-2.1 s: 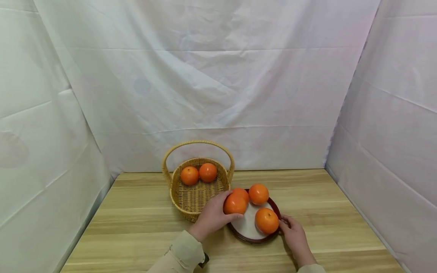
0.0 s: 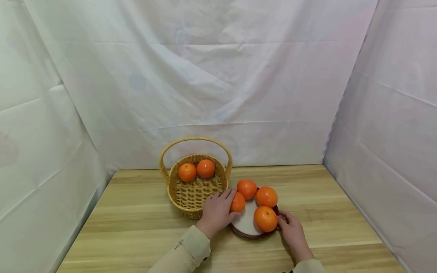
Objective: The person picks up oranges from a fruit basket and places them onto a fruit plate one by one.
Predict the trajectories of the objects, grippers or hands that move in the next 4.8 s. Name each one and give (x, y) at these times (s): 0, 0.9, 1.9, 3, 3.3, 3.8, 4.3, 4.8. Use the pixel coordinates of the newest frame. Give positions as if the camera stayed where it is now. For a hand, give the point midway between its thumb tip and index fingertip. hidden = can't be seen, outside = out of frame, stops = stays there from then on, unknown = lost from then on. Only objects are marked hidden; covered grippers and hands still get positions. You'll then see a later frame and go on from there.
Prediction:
left hand: (238, 203) (237, 198) (222, 188) (216, 176) (214, 172) (204, 169) (195, 166) (191, 167)

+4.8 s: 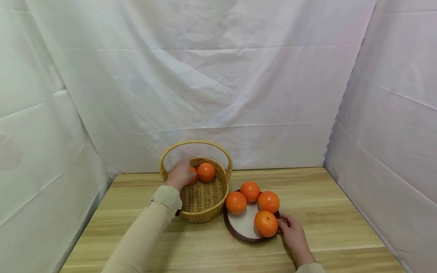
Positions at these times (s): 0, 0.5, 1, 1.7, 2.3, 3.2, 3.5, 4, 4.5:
orange: (188, 175) (188, 175) (188, 175) (188, 177) (188, 177) (191, 176) (193, 177) (195, 180) (199, 187)
orange: (206, 172) (206, 172) (206, 172) (206, 172) (206, 172) (206, 172) (210, 174) (212, 181) (213, 182)
left hand: (192, 169) (192, 170) (193, 173) (192, 176) (191, 178) (193, 178) (195, 178) (196, 181) (200, 187)

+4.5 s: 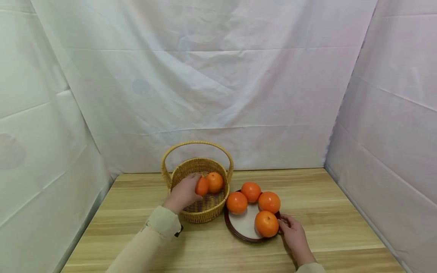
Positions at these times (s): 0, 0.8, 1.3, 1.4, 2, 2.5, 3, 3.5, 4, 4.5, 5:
orange: (200, 187) (207, 194) (211, 195) (211, 196) (217, 198) (226, 207) (234, 218) (241, 225) stops
left hand: (202, 187) (208, 195) (212, 196) (213, 196) (220, 200) (229, 208) (237, 220) (245, 227) (248, 229) stops

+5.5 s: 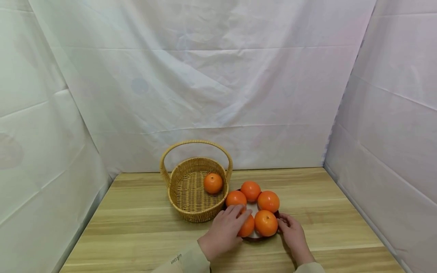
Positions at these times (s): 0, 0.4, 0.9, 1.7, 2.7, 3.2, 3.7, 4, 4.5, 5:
left hand: (248, 227) (245, 224) (240, 219) (236, 213) (224, 196) (217, 189) (212, 177) (213, 176) (214, 178) (214, 179)

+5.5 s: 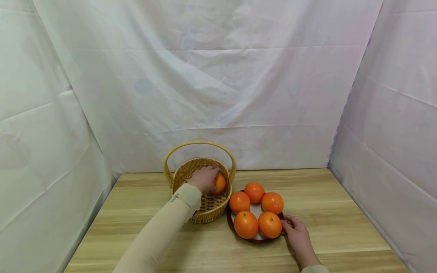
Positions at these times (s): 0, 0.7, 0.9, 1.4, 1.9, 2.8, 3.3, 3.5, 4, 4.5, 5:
orange: (216, 184) (217, 184) (217, 184) (217, 183) (216, 185) (215, 192) (215, 193) (215, 194) (224, 193) (244, 197) (256, 201)
left hand: (219, 180) (218, 182) (218, 183) (217, 185) (217, 186) (216, 192) (216, 194) (216, 195) (226, 193) (246, 197) (258, 199)

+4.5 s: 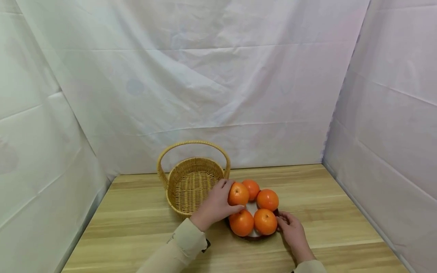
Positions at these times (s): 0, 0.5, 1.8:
orange: (238, 195) (250, 199) (253, 199)
left hand: (241, 195) (253, 197) (250, 202)

